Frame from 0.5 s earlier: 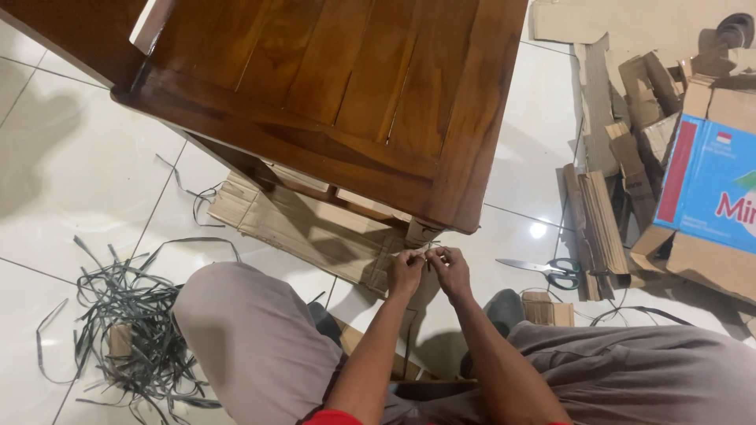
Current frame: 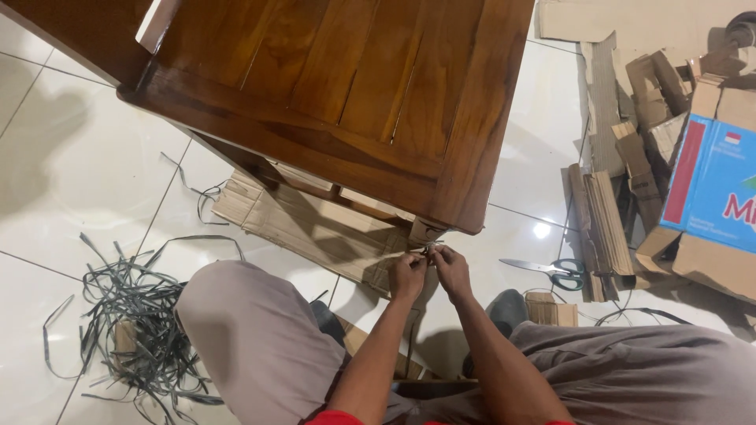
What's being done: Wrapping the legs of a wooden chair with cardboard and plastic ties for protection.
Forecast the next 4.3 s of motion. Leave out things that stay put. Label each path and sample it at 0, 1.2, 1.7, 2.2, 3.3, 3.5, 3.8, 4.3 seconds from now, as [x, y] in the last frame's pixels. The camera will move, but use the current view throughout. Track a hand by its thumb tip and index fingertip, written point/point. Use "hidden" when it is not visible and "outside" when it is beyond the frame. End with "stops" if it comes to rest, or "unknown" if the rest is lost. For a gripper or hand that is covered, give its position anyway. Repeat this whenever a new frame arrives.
left hand: [425, 260]/[425, 261] [424, 261]/[426, 259] [423, 250]/[422, 251] [424, 245]/[419, 251] [426, 256]/[425, 251] [426, 253]/[424, 249] stops
right hand: [428, 252]/[425, 253] [434, 251]/[428, 248] [434, 253]/[428, 249] [432, 252]/[428, 248] [431, 251]/[428, 247] [431, 252]/[429, 249] [431, 253]/[430, 249] [441, 244]/[445, 239]

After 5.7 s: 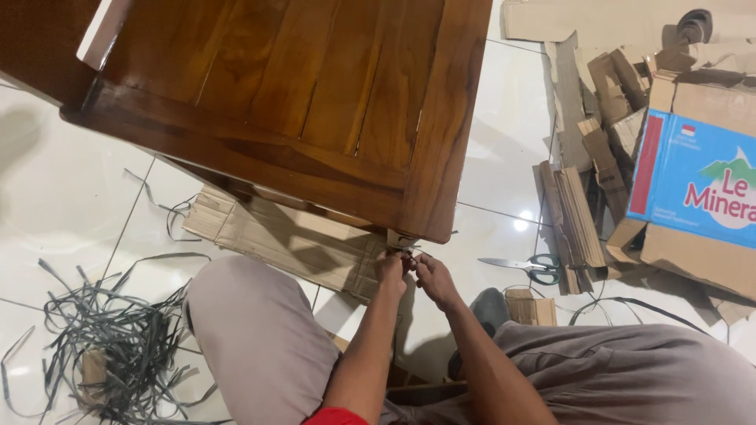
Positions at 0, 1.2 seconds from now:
left hand: [399, 251]/[403, 251] [300, 221]/[301, 224]
right hand: [416, 266]/[410, 270] [454, 206]/[448, 197]

